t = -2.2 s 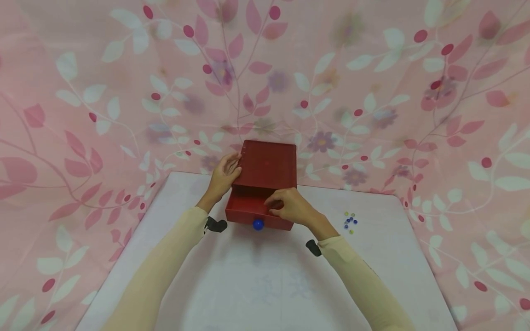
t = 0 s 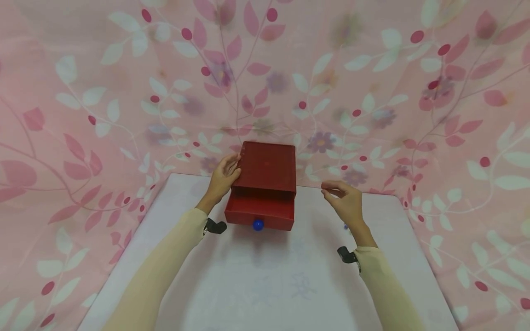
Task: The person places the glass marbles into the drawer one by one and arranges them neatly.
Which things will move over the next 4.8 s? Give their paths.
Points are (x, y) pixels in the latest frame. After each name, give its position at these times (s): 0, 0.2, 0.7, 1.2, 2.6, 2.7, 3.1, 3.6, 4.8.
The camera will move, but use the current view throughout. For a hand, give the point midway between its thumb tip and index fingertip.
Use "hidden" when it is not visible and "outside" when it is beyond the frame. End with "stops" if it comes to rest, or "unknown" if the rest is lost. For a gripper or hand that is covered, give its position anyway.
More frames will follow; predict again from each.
blue glass marble: (346, 227) (346, 227) (346, 227) hidden hidden hidden hidden hidden (336, 208)
right hand: (322, 189) (333, 193) (344, 210) (345, 219) (345, 223) (345, 224) (345, 225) (346, 224) (336, 208)

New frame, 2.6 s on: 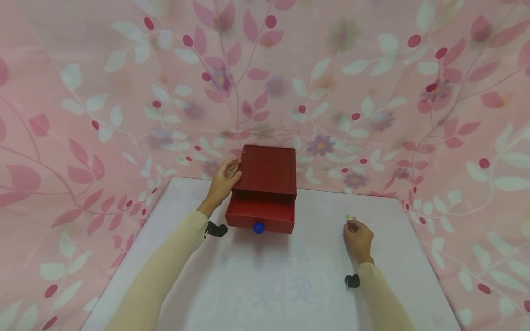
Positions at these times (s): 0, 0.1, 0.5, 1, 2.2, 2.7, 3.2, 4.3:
blue glass marble: hidden hidden hidden hidden (337, 210) (327, 201) (318, 196) (289, 194)
right hand: (346, 226) (346, 227) (346, 227) (347, 227) (337, 210) (328, 201) (318, 197) (290, 195)

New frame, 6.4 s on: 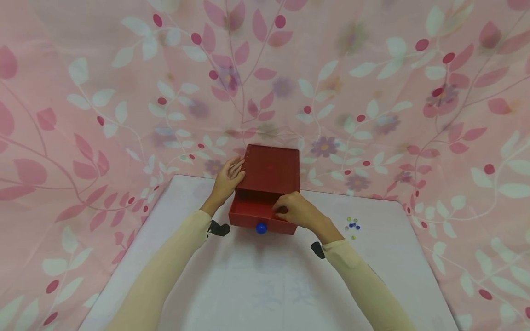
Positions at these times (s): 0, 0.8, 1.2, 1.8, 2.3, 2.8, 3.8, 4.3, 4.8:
right hand: (271, 216) (271, 216) (271, 213) (271, 210) (291, 193) (327, 191) (348, 220) (348, 226) (347, 227)

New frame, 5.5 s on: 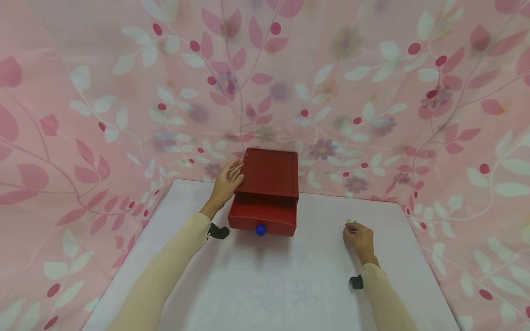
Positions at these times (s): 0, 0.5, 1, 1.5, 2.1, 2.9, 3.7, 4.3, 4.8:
pale blue glass marble: hidden hidden hidden hidden hidden (335, 211) (321, 200) (304, 199) (288, 201)
right hand: (346, 229) (346, 230) (346, 230) (346, 229) (343, 223) (336, 210) (322, 202) (304, 200) (287, 201)

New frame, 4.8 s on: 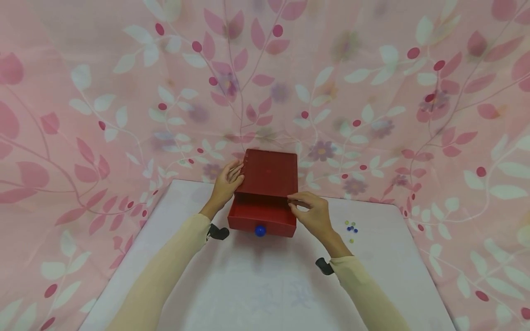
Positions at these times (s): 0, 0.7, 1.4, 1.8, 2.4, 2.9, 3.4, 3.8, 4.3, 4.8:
pale blue glass marble: (289, 201) (270, 203) (256, 205) (255, 209) hidden hidden hidden hidden hidden hidden
right hand: (288, 202) (268, 205) (254, 207) (252, 212) (252, 216) (254, 217) (254, 216) (254, 212) (255, 209) (274, 205)

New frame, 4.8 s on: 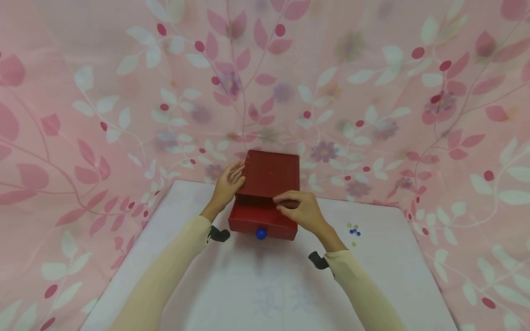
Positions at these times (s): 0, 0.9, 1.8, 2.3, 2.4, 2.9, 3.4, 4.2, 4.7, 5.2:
right hand: (275, 205) (330, 198) (364, 216) (364, 227) (363, 228) (361, 231) (359, 233) (359, 233) (360, 234) (363, 230)

